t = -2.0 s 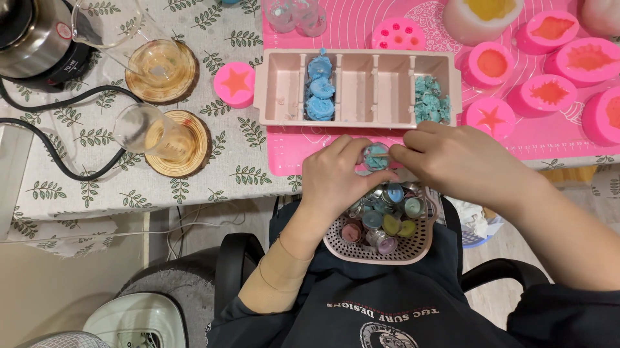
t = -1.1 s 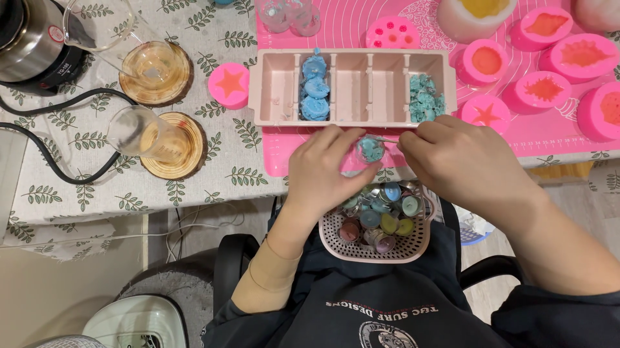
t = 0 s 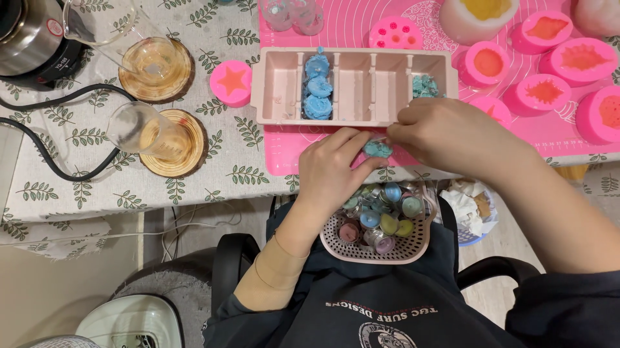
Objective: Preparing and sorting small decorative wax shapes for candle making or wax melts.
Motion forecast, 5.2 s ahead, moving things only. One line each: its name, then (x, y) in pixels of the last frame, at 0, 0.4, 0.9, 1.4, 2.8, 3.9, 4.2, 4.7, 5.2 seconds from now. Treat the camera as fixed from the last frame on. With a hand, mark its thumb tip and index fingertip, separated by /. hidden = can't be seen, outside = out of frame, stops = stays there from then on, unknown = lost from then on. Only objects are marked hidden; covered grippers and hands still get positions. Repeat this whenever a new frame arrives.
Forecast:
small clear plastic cup: (378, 149) (377, 150) (375, 151) (378, 154) (424, 70) (432, 73) (436, 71) (438, 70) (433, 62)
wooden craft stick: (386, 141) (380, 143) (394, 141) (394, 143) (452, 71) (438, 77) (449, 63) (443, 72) (459, 70)
left hand: (387, 164)/(367, 138) (387, 165)/(365, 137) (391, 172)/(358, 134) (386, 168)/(370, 142) (404, 83)/(436, 54) (411, 71)/(427, 61) (413, 67)/(426, 57) (409, 72)/(425, 62) (418, 63)/(429, 49)
right hand: (407, 153)/(405, 137) (416, 152)/(394, 137) (420, 155)/(415, 139) (411, 155)/(410, 149) (481, 86)/(469, 65) (465, 92)/(450, 70) (470, 79)/(464, 57) (472, 84)/(456, 68) (484, 84)/(481, 71)

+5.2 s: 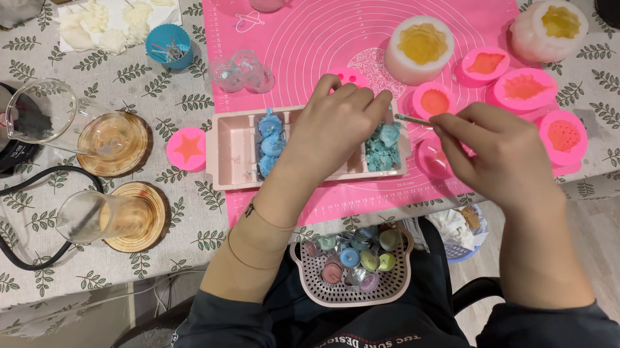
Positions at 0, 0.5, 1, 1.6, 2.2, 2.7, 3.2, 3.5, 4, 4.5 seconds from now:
wooden craft stick: (415, 120) (419, 123) (398, 150) (414, 120) (404, 125) (400, 125) (408, 127) (410, 126) (412, 124) (399, 132)
left hand: (373, 118)/(381, 105) (362, 120)/(383, 95) (376, 127)/(391, 91) (380, 141)/(393, 106) (368, 130)/(390, 111) (378, 135)/(395, 99) (380, 135)/(396, 100) (375, 137)/(395, 106) (376, 136)/(395, 105) (375, 135)/(392, 113)
right hand: (441, 131)/(436, 120) (439, 138)/(436, 123) (421, 157)/(415, 145) (434, 128)/(438, 117) (427, 122)/(425, 117) (428, 126)/(419, 127) (439, 140)/(431, 129) (453, 139)/(436, 125) (451, 136)/(435, 126) (414, 142)/(415, 136)

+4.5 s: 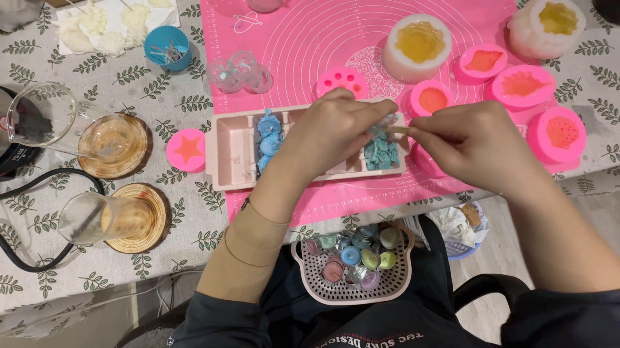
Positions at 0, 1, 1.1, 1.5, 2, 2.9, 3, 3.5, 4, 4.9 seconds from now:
small clear plastic cup: (384, 122) (374, 107) (373, 106) (367, 110) (367, 111) (386, 123) (384, 122) (384, 123) (384, 122) (384, 128)
wooden craft stick: (398, 130) (407, 129) (403, 139) (405, 136) (404, 137) (415, 124) (412, 125) (409, 126) (418, 115) (418, 123)
left hand: (374, 133)/(391, 111) (375, 124)/(379, 85) (373, 126)/(376, 85) (365, 129)/(368, 93) (367, 130)/(371, 93) (374, 129)/(388, 106) (377, 124)/(387, 106) (372, 120)/(387, 103) (370, 125)/(390, 102) (370, 132)/(394, 105)
right hand: (414, 140)/(414, 134) (430, 136)/(428, 129) (428, 147)/(425, 134) (445, 160)/(422, 138) (449, 157)/(425, 138) (446, 127)/(436, 115) (446, 129)/(437, 117) (441, 125)/(434, 115) (448, 118)/(443, 111) (450, 126)/(445, 120)

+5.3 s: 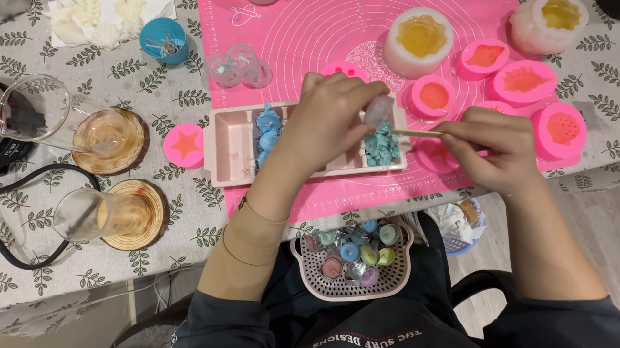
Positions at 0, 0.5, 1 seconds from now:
left hand: (375, 121)/(385, 93) (374, 143)/(388, 94) (375, 136)/(387, 86)
right hand: (449, 137)/(443, 128) (446, 145)/(430, 132) (451, 150)/(437, 134)

